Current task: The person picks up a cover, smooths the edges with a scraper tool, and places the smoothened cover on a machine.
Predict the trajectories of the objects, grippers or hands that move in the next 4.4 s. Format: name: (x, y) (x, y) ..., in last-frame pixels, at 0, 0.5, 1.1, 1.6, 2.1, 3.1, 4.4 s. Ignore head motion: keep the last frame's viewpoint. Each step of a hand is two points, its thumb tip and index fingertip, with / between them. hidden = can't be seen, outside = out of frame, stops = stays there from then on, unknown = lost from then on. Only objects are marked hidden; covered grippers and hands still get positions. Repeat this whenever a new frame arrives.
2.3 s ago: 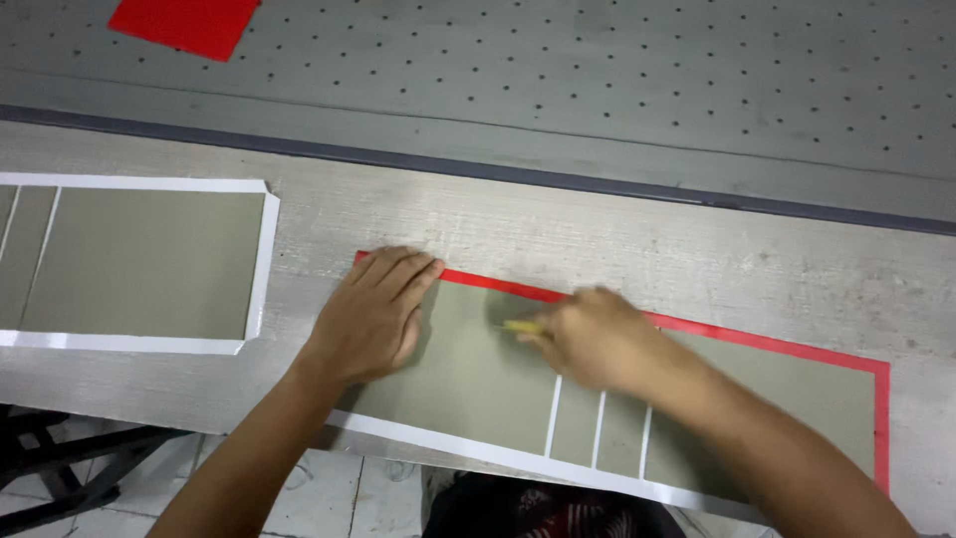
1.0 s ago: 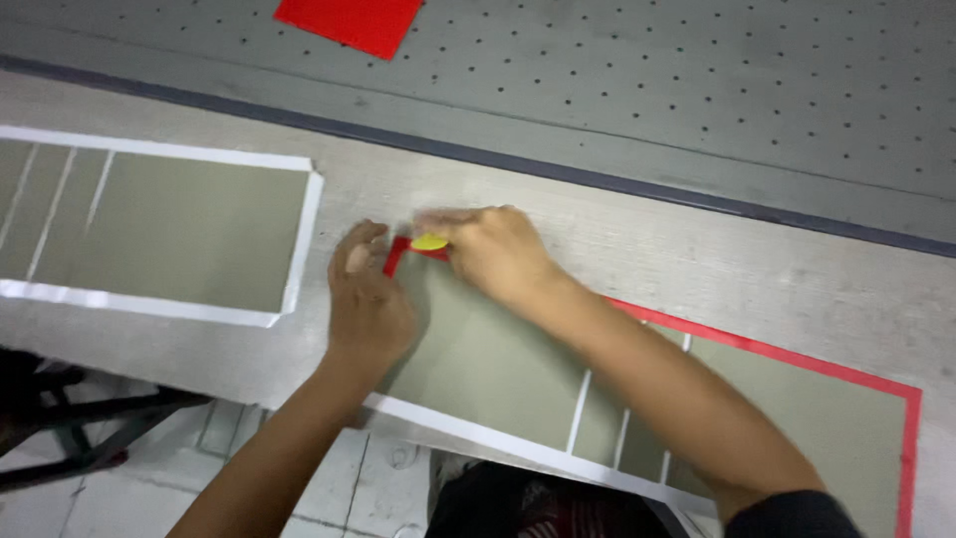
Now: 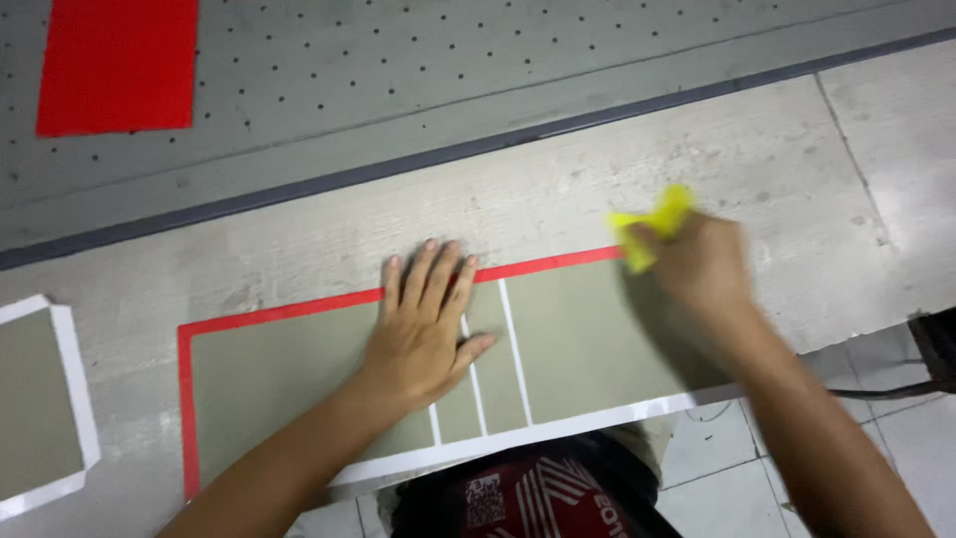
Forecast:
yellow plastic scraper: (651, 227) (871, 209) (952, 300) (613, 269) (292, 229) (471, 131) (802, 203)
grey board cover with red wrap: (472, 371) (475, 356) (613, 188) (558, 336) (538, 337) (544, 342) (486, 349)
left hand: (496, 338)/(476, 255) (634, 318)/(614, 236) (387, 9)/outside (344, 403)/(336, 372) (383, 351)/(311, 302) (375, 374)/(305, 317) (613, 289)/(578, 218)
right hand: (624, 236)/(664, 255) (852, 201)/(855, 222) (939, 290)/(933, 281) (607, 287)/(575, 277) (283, 255)/(296, 232) (470, 170)/(482, 152) (781, 220)/(799, 209)

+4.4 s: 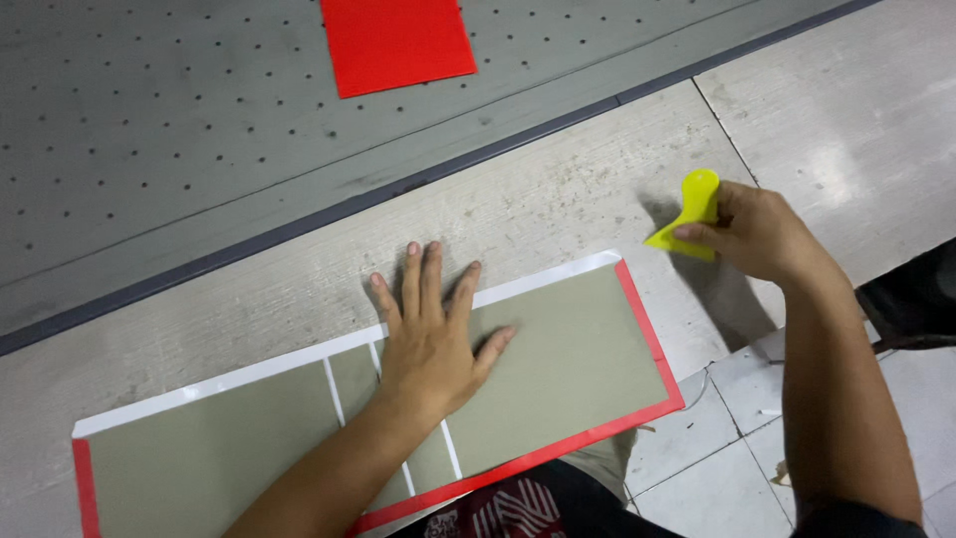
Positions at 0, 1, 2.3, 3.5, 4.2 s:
yellow plastic scraper: (692, 217) (586, 325) (451, 293) (326, 425) (289, 456)
grey board cover with red wrap: (391, 418) (391, 416) (390, 417) (355, 430) (343, 447)
left hand: (516, 334)/(474, 264) (490, 327)/(498, 308) (337, 385)/(349, 349) (215, 473)/(224, 408) (145, 505)/(147, 433)
right hand: (675, 236)/(692, 222) (602, 324)/(559, 323) (485, 312)/(457, 313) (347, 417)/(308, 434) (316, 442)/(267, 465)

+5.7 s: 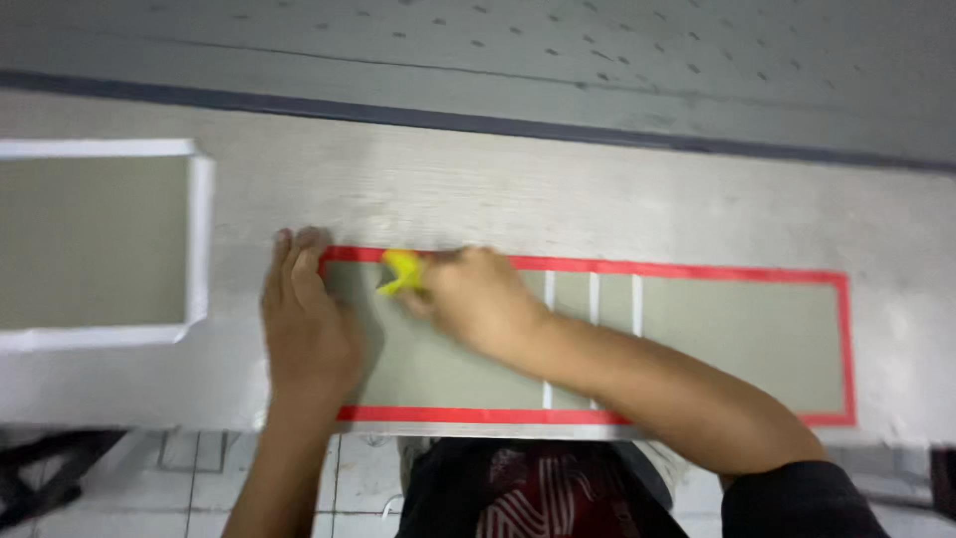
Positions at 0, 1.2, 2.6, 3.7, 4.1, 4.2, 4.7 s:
yellow plastic scraper: (400, 272) hidden (809, 398) (740, 255) (643, 349) (636, 366) (653, 286)
grey board cover with red wrap: (593, 341) outside hidden hidden hidden hidden hidden
grey board cover with red wrap: (60, 244) (41, 251) (432, 328) (462, 333) (448, 327) stops
left hand: (338, 292)/(327, 256) (148, 239)/(64, 199) (592, 431)/(667, 372) (662, 309)/(670, 293) (659, 304)/(712, 289) (658, 303)/(697, 289) (625, 231)/(675, 233)
right hand: (413, 304)/(439, 290) outside (793, 381)/(785, 378) (722, 249)/(722, 253) (665, 376)/(664, 334) (654, 385)/(652, 368) (672, 323)/(672, 278)

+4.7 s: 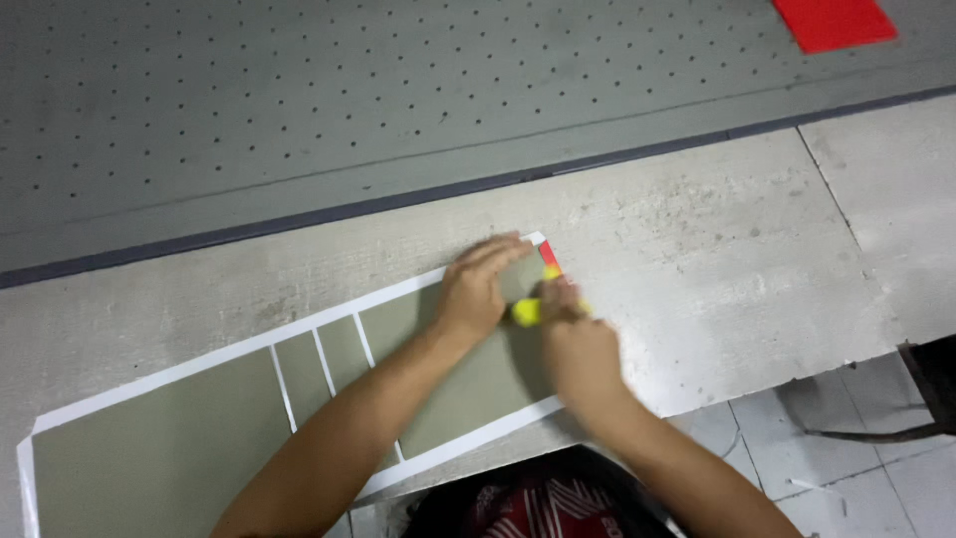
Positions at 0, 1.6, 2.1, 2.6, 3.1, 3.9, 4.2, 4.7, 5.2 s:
yellow plastic scraper: (535, 303) (478, 411) (614, 392) (802, 371) (767, 359) (768, 357) (720, 280) (659, 387) (638, 319)
grey board cover with red wrap: (335, 400) (444, 184) (432, 321) (422, 332) (438, 366) (434, 383) (442, 381) stops
left hand: (494, 264)/(533, 254) outside (141, 283)/(140, 334) (659, 448)/(632, 322) (684, 392)/(656, 326) (671, 444)/(670, 326) (675, 357)/(651, 323) (658, 312)/(686, 306) (621, 259)/(658, 264)
right hand: (561, 330)/(548, 291) (503, 410)/(486, 374) (644, 401)/(608, 393) (795, 372)/(776, 367) (761, 348)/(746, 339) (754, 354)/(741, 349) (712, 276)/(716, 300) (651, 402)/(652, 391) (654, 347)/(646, 307)

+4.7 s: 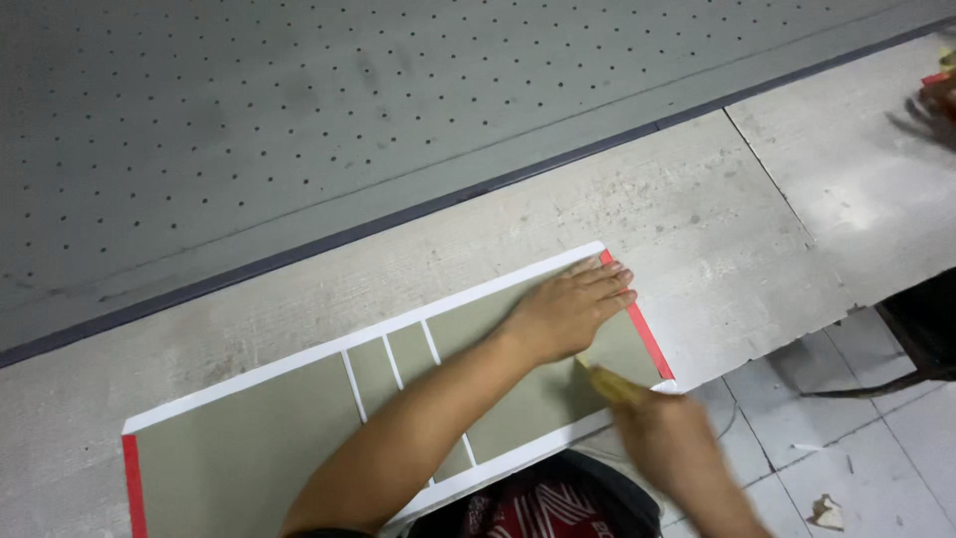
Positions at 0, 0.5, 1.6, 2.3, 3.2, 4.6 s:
yellow plastic scraper: (609, 384) (585, 317) (488, 320) (121, 399) (620, 228) (593, 284)
grey board cover with red wrap: (406, 407) (410, 405) (408, 409) (403, 416) (405, 427) (397, 424)
left hand: (601, 309)/(629, 298) (558, 262)/(594, 261) (352, 429)/(376, 371) (207, 466)/(114, 472) (262, 421)/(231, 371) (515, 335)/(495, 300)
right hand: (603, 401)/(604, 389) (603, 343)/(591, 305) (477, 322)/(470, 323) (110, 419)/(131, 386) (616, 247)/(626, 230) (595, 291)/(580, 285)

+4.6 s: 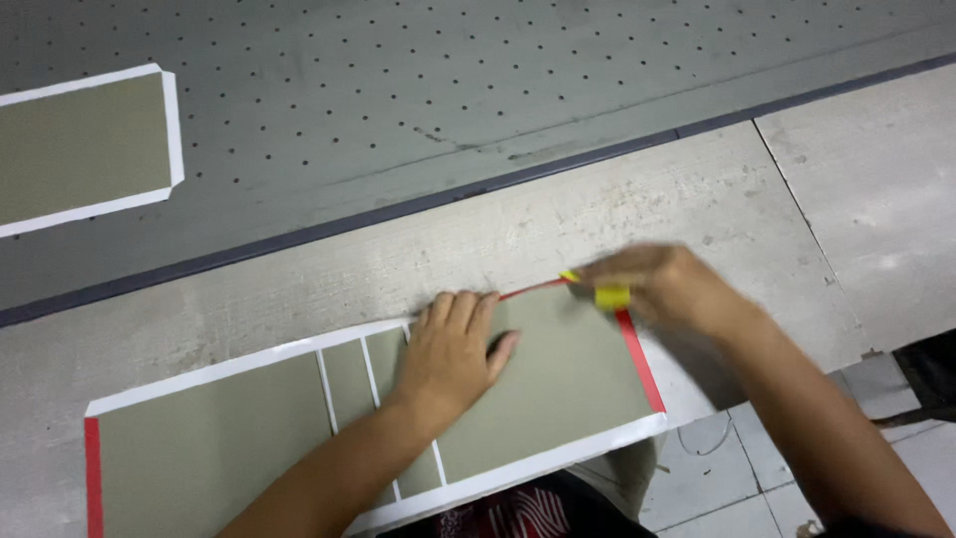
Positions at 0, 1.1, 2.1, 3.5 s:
yellow plastic scraper: (600, 290) (548, 340) (460, 372) (329, 412)
left hand: (511, 336)/(494, 297) (440, 364)/(422, 299) (361, 372)/(374, 340) (256, 413)/(277, 373)
right hand: (602, 299)/(586, 289) (554, 355)/(522, 346) (484, 378)/(459, 385) (354, 406)/(308, 418)

